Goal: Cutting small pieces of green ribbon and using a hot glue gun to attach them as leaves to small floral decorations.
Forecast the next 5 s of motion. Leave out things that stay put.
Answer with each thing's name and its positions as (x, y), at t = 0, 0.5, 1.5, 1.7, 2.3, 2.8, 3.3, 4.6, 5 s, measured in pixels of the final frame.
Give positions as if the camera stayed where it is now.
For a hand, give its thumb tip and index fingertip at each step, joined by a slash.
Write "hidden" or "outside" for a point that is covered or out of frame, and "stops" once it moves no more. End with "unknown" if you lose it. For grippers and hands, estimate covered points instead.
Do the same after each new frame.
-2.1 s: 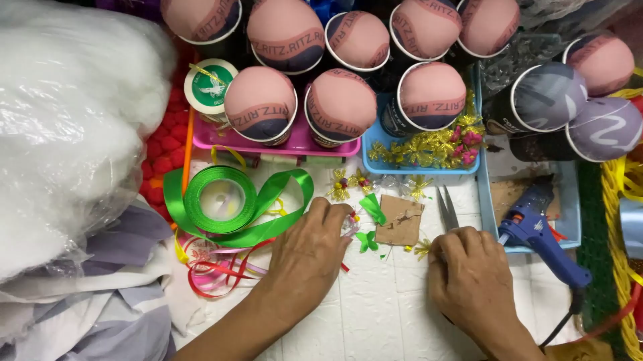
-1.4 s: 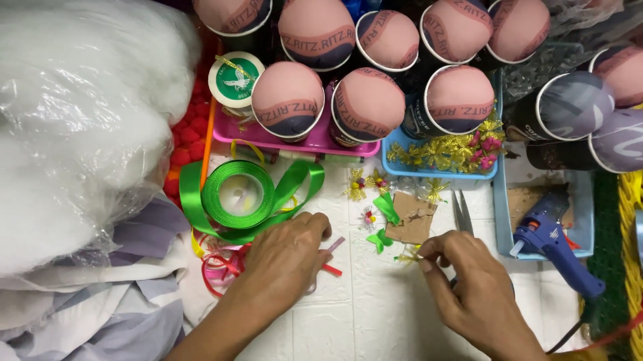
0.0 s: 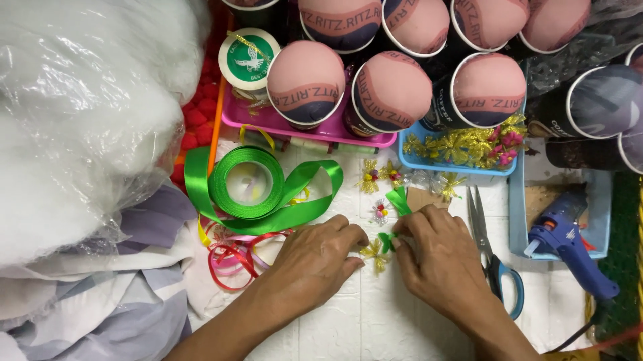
small green ribbon leaf piece: (387, 241) (396, 245) (372, 258) (374, 258) (373, 260) (374, 260) (374, 261) (378, 263) (382, 266)
left hand: (361, 264)/(361, 244) (360, 265)/(358, 245) (361, 265)/(359, 239) (362, 263)/(364, 238) (372, 259)/(370, 243) (372, 260)/(370, 242) (360, 240)/(362, 229) (373, 261)/(377, 245) (372, 259)/(368, 259)
right hand: (396, 241)/(401, 232) (410, 244)/(410, 243) (387, 254)/(389, 244) (396, 252)/(398, 240) (409, 271)/(387, 262) (411, 272)/(389, 259) (447, 281)/(434, 271) (434, 293)/(428, 285) (436, 294)/(430, 285)

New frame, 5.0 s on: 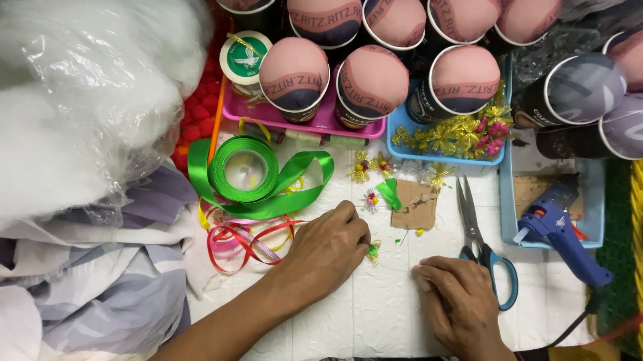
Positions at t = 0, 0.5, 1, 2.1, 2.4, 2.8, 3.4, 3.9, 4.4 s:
small green ribbon leaf piece: (373, 251) (392, 264) (385, 260) (375, 246) (374, 242) (374, 242) (371, 242) (373, 245) (356, 255)
blue hot glue gun: (557, 226) (557, 226) (557, 226) (557, 226) (557, 226) (558, 223) (598, 242) (531, 297) (459, 290)
left hand: (364, 245)/(360, 245) (382, 263)/(377, 264) (376, 261)/(384, 238) (372, 250)/(377, 224) (368, 243)/(363, 218) (326, 263)/(319, 245) (364, 248)/(366, 232) (363, 243)/(364, 241) (349, 255)/(348, 254)
right hand: (426, 279)/(420, 270) (402, 256)/(402, 263) (392, 253)/(393, 260) (453, 266)/(448, 269) (506, 280)/(506, 273) (570, 261)/(598, 227) (581, 271)/(614, 243) (546, 334)/(525, 315) (469, 317)/(467, 289)

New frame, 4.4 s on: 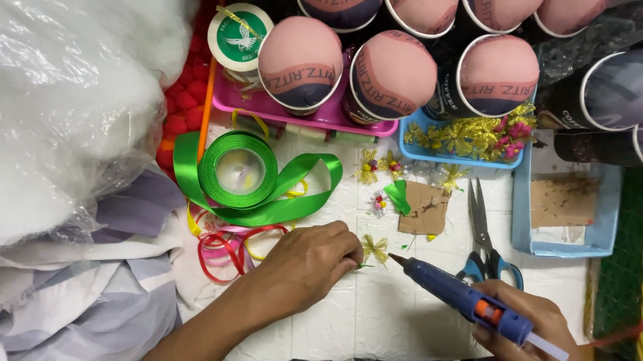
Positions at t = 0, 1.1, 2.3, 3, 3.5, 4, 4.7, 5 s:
small green ribbon leaf piece: (363, 266) (364, 258) (373, 260) (382, 277) (381, 277) (382, 251) (377, 254) (376, 262)
blue hot glue gun: (465, 298) (444, 280) (606, 261) (572, 235) stops
left hand: (354, 263)/(352, 263) (358, 254)/(356, 254) (362, 260)/(362, 257) (375, 282)/(367, 266) (374, 279)/(368, 263) (358, 254)/(354, 237) (364, 254)/(364, 245) (360, 257)/(356, 257)
right hand: (473, 325)/(471, 295) (451, 310)/(459, 307) (588, 283)/(615, 271) (448, 286)/(442, 269) (390, 277)/(393, 283) (395, 255)/(397, 258) (391, 255)/(394, 261) (389, 262)/(395, 267)

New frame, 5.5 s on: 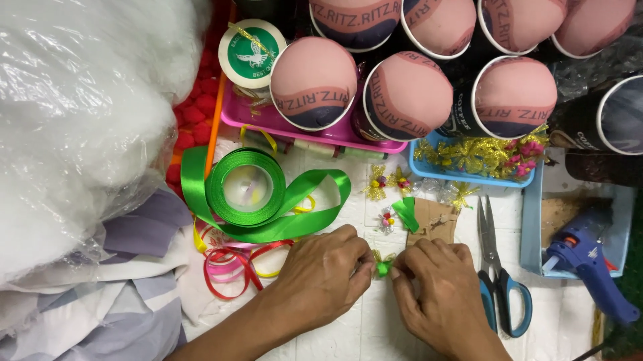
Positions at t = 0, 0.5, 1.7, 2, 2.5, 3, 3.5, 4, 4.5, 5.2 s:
left hand: (371, 263)/(364, 264) (372, 263)/(363, 264) (371, 260)/(362, 264) (372, 260)/(361, 263) (372, 261)/(361, 263) (364, 264)/(361, 257) (362, 262)/(362, 253) (374, 268)/(370, 262) (373, 267)/(370, 262) (360, 263)/(378, 241)
right hand: (397, 270)/(400, 273) (396, 270)/(402, 272) (401, 276)/(401, 274) (396, 271)/(386, 266) (393, 275)/(386, 271) (409, 274)/(396, 265) (419, 275)/(409, 275) (405, 281)/(389, 270) (405, 284)/(389, 271) (475, 292)/(479, 297)

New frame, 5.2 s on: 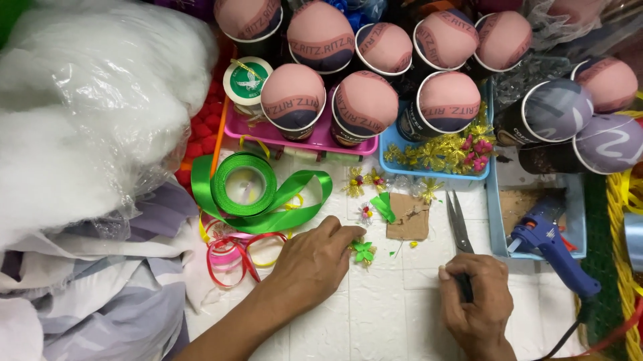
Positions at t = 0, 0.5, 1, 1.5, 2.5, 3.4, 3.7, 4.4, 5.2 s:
small gold ribbon bow: (363, 253) (379, 266) stops
small green ribbon leaf piece: (363, 252) (380, 265) stops
left hand: (344, 250)/(360, 230) (341, 278)/(337, 265) (358, 287)/(358, 269) (390, 256)/(403, 247) (390, 258)/(400, 251) (393, 256)/(402, 242) (394, 242)/(394, 234) (391, 244)/(397, 238) (378, 220)/(390, 215)
right hand: (448, 270)/(451, 273) (422, 251)/(425, 247) (422, 266)/(413, 251) (440, 258)/(433, 240) (451, 253)/(444, 238) (437, 250)/(425, 230) (435, 248)/(426, 233) (444, 249)/(437, 235) (413, 239)/(400, 233)

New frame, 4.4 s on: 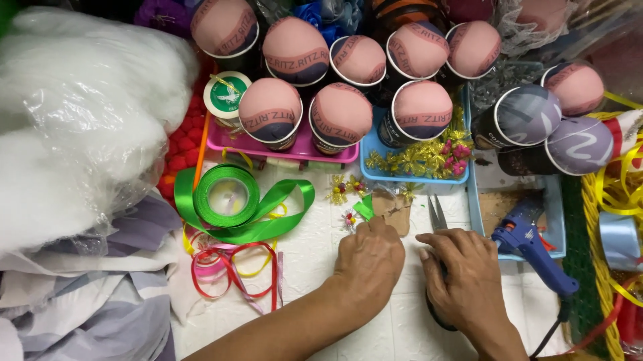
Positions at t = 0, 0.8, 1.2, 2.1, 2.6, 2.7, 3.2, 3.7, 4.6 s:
thin sewing needle: hidden hidden hidden (412, 233) (439, 224) (447, 222) (495, 120) (494, 45) hidden
left hand: (376, 250)/(382, 244) (360, 228)/(372, 222) (383, 236)/(382, 243) (401, 232)/(395, 230) (438, 223)/(442, 217) (443, 221)/(450, 218) (450, 192)/(464, 205) (426, 219)/(427, 227) (411, 209)/(416, 212)
right hand: (424, 254)/(418, 240) (392, 246)/(380, 240) (410, 250)/(404, 245) (420, 252)/(412, 238) (445, 233)/(430, 237) (449, 228)/(437, 244) (501, 113)/(494, 131) (521, 53)/(520, 65) outside

